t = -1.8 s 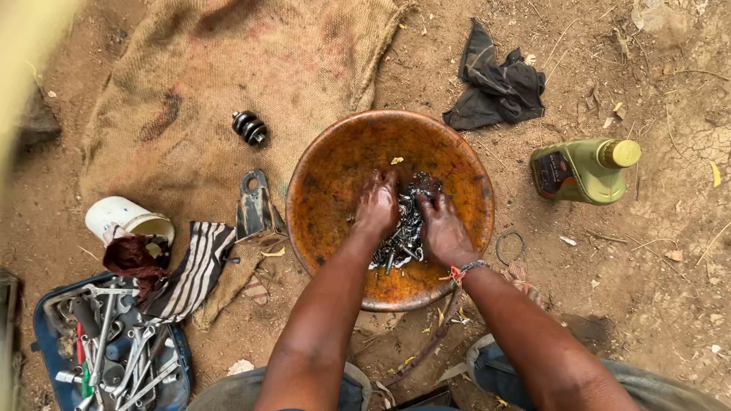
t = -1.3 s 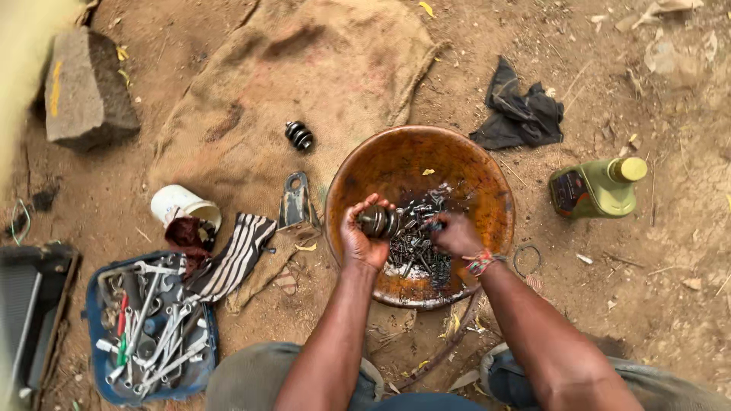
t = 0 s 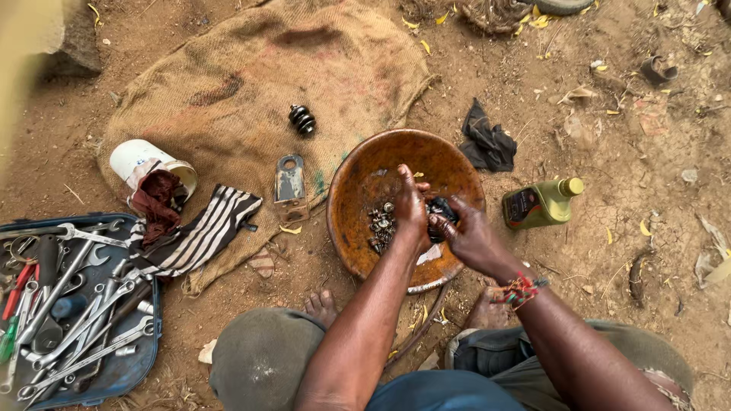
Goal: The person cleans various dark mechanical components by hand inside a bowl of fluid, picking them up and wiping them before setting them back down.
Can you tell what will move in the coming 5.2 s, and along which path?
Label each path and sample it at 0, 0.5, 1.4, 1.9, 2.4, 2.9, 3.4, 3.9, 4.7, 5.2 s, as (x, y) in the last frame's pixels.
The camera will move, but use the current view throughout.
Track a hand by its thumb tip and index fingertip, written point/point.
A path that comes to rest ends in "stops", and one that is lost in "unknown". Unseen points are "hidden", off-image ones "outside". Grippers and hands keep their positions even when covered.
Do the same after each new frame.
black rubber mount with threaded bolt: (433, 224) (452, 215) (452, 197) (447, 194) (462, 198) (451, 193) (447, 192) hidden hidden (441, 184)
small dark blue rag: (441, 210) (472, 189) (461, 195) (452, 173) (457, 167) (459, 176) (455, 185) (448, 183) (434, 180) (463, 183)
left hand: (397, 175)/(426, 189) (439, 168)/(463, 180) (436, 161)/(460, 171) (438, 171)/(446, 172) (459, 173)/(453, 168) (447, 170)/(451, 171) (441, 167)/(453, 172) (418, 162)/(435, 163) (425, 161)/(436, 161) (425, 159)/(431, 159)
right hand: (433, 218)/(434, 196) (468, 195)/(459, 190) (479, 194)/(473, 177) (462, 188)/(457, 173) (471, 175)/(466, 171) (471, 179)/(472, 156) (464, 192)/(462, 180) (443, 205)/(441, 182) (443, 196)/(440, 178) (457, 192)/(454, 171)

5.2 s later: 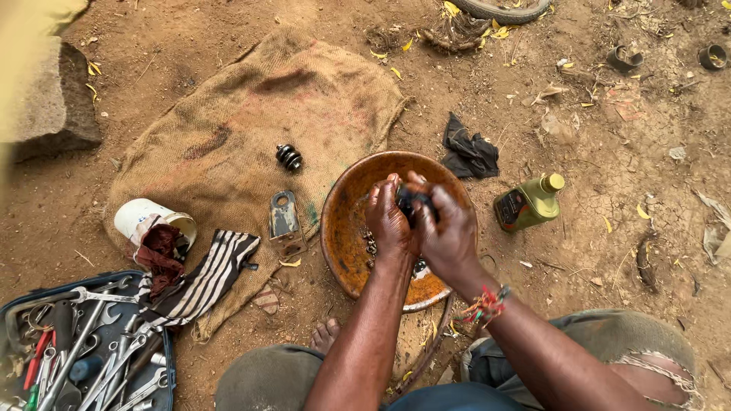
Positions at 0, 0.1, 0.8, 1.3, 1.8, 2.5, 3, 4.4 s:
black rubber mount with threaded bolt: (407, 203) (399, 211) (411, 203) (407, 206) (416, 209) (404, 207) (411, 215) (416, 218)
small dark blue rag: (418, 200) (411, 224) (430, 187) (416, 196) (450, 200) (413, 231) hidden (426, 212)
left hand: (387, 182)/(394, 181) (386, 187)/(393, 185) (396, 189)/(399, 189) (387, 180)/(406, 188) (401, 179)/(406, 180) (392, 189)/(395, 185) (410, 192)/(406, 184) (410, 186)/(412, 185)
right hand: (414, 209)/(408, 190) (404, 218)/(402, 197) (430, 192)/(435, 164) (419, 197)/(409, 186) (447, 199)/(441, 190) (427, 227)/(424, 228) (415, 224)/(412, 216) (428, 217)/(422, 201)

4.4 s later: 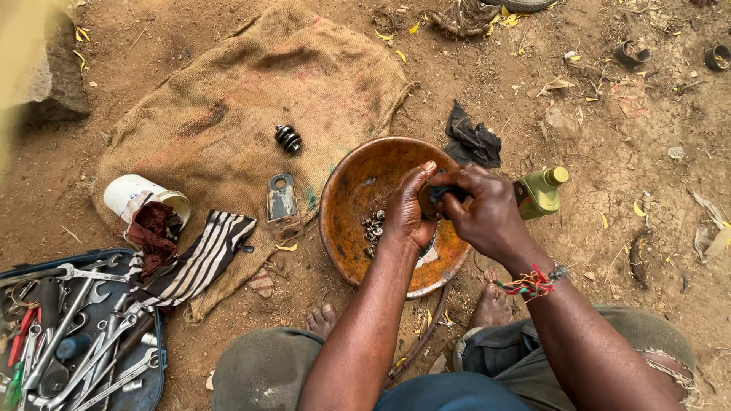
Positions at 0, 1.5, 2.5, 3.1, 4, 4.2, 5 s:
black rubber mount with threaded bolt: (429, 201) (417, 193) (468, 202) (450, 217) (431, 205) (434, 209) (420, 224)
small dark blue rag: (443, 194) (436, 194) (473, 246) (470, 246) (464, 222) (468, 220) (463, 237)
left hand: (425, 167)/(428, 166) (410, 169)/(406, 169) (491, 216)/(486, 185) (438, 214)/(443, 186) (415, 196)/(407, 196) (430, 197)/(415, 191) (400, 170)/(420, 200)
right hand: (444, 200)/(439, 183) (426, 194)/(431, 190) (473, 224)/(448, 215) (455, 242)/(434, 225) (454, 219)/(449, 199) (453, 220)/(447, 204) (446, 213)/(439, 223)

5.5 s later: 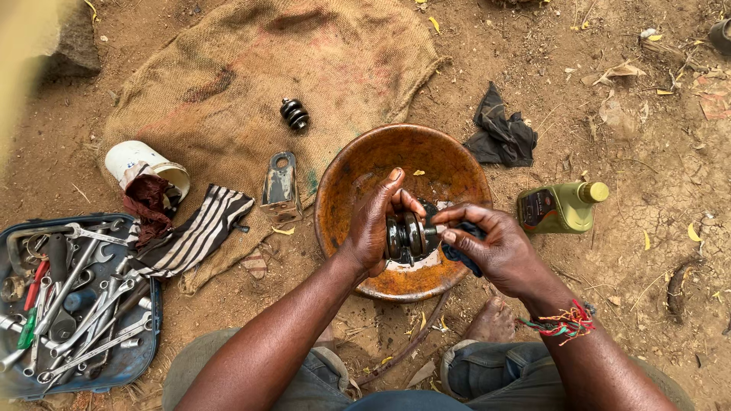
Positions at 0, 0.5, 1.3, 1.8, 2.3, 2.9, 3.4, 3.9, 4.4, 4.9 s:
black rubber mount with threaded bolt: (408, 235) (409, 238) (409, 236) (407, 235) (407, 233) (408, 234) (405, 234) (407, 233) (401, 229) (382, 207)
small metal nut: (441, 229) (443, 231) (444, 230) (440, 232) (445, 227) (445, 226) (441, 230) (451, 222) (451, 215) hidden
left hand: (395, 172)/(416, 209) (398, 174)/(417, 211) (398, 174)/(414, 209) (397, 172)/(416, 211) (391, 167)/(416, 209) (390, 167)/(415, 210) (390, 167)/(416, 210) (390, 166)/(416, 210) (373, 161)/(409, 203) (364, 169)/(387, 176)
right hand: (447, 236)/(439, 234) (446, 228)/(438, 233) (443, 237)/(435, 226) (444, 237)/(434, 233) (446, 239)/(438, 219) (446, 232)/(437, 223) (447, 230)/(438, 227) (452, 232)/(444, 217) (460, 214)/(452, 208) (415, 246)/(420, 241)

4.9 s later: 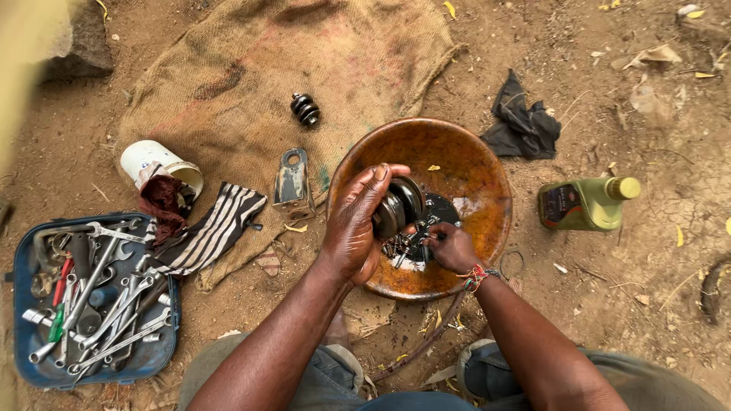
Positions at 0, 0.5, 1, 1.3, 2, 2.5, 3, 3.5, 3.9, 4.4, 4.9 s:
black rubber mount with threaded bolt: (397, 207) (369, 203) (423, 226) (423, 212) (436, 206) (460, 211) (440, 219) (441, 214) (449, 213) (453, 221) (458, 222)
small dark blue rag: (478, 233) (469, 225) (459, 217) (467, 206) (479, 209) (505, 182) (493, 177) (469, 222) hidden hidden hidden
black rubber bushing with washer: hidden hidden hidden hidden hidden (479, 210) (484, 206) (456, 214) (473, 215) (489, 223) (498, 219)
left hand: (377, 167)/(402, 172) (338, 146)/(367, 170) (411, 170)/(432, 203) (388, 152)/(431, 177) (412, 188)/(413, 174) (447, 203)/(434, 187) (441, 193)/(428, 197) (434, 184)/(430, 198) (452, 202)/(437, 206) (460, 227)/(456, 223) (476, 228)/(468, 218)
right hand: (432, 238)/(438, 232) (459, 229)/(447, 225) (448, 233)/(435, 214) (460, 221)/(454, 205) (479, 217)/(479, 215) (492, 186)/(483, 184) (489, 180)/(478, 185) (435, 246)/(436, 191) (457, 246)/(454, 196) (481, 252)/(469, 204) (490, 239)/(475, 193)

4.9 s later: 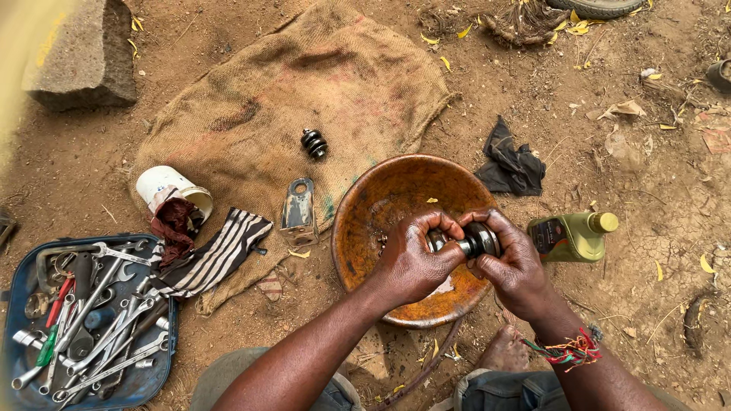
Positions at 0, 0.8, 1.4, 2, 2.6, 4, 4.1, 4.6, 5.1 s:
black rubber mount with threaded bolt: (448, 242) (410, 240) (413, 244) (405, 228) (379, 217) (425, 228) (438, 225) (429, 219) (417, 221)
small dark blue rag: hidden hidden hidden hidden (445, 258) (463, 224) (476, 219) (479, 216) (462, 216)
black rubber bushing with washer: (482, 241) (484, 250) (480, 244) (471, 231) hidden hidden hidden hidden hidden
left hand: (464, 247)/(456, 238) (408, 206)/(421, 222) (398, 200)/(416, 222) (417, 214)/(416, 202) (373, 192)/(379, 191) (411, 203)/(424, 204) (421, 217)/(425, 213) (414, 214)/(437, 237) (394, 228)/(394, 222)
right hand: (476, 258)/(462, 218) (462, 254)/(459, 232) (454, 252)/(456, 220) (468, 228)/(462, 211) (438, 256)/(464, 243) (452, 232)/(448, 231) (464, 223)/(459, 222) (475, 216)/(479, 206) (460, 228)/(460, 221)

